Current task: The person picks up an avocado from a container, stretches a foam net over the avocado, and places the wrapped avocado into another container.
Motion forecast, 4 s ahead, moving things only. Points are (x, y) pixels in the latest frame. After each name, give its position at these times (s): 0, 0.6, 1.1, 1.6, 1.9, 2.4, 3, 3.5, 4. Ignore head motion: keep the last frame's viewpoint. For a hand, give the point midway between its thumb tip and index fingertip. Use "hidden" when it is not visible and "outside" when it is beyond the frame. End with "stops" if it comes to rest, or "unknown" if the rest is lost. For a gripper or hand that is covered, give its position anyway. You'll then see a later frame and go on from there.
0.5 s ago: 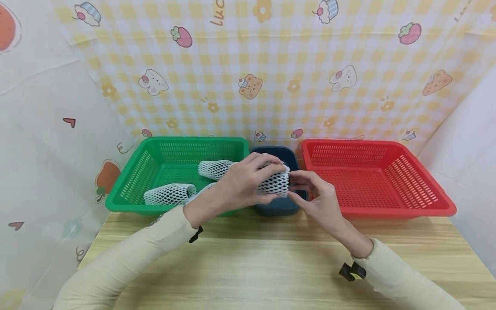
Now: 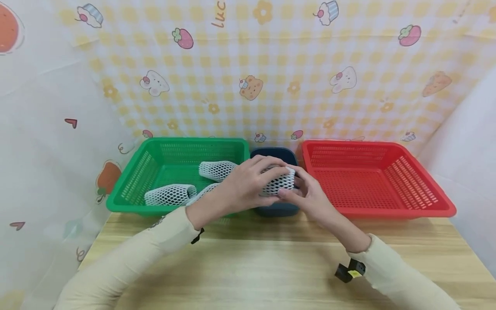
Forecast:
avocado in white foam net: (277, 182) (270, 182) (268, 183) (271, 183) (272, 185) (270, 187) (246, 179) (216, 168) (192, 165)
left hand: (282, 188) (268, 186) (267, 188) (271, 188) (273, 188) (273, 190) (249, 181) (217, 170) (196, 166)
right hand: (278, 180) (283, 179) (288, 189) (288, 188) (286, 189) (282, 189) (315, 202) (319, 214) (319, 214)

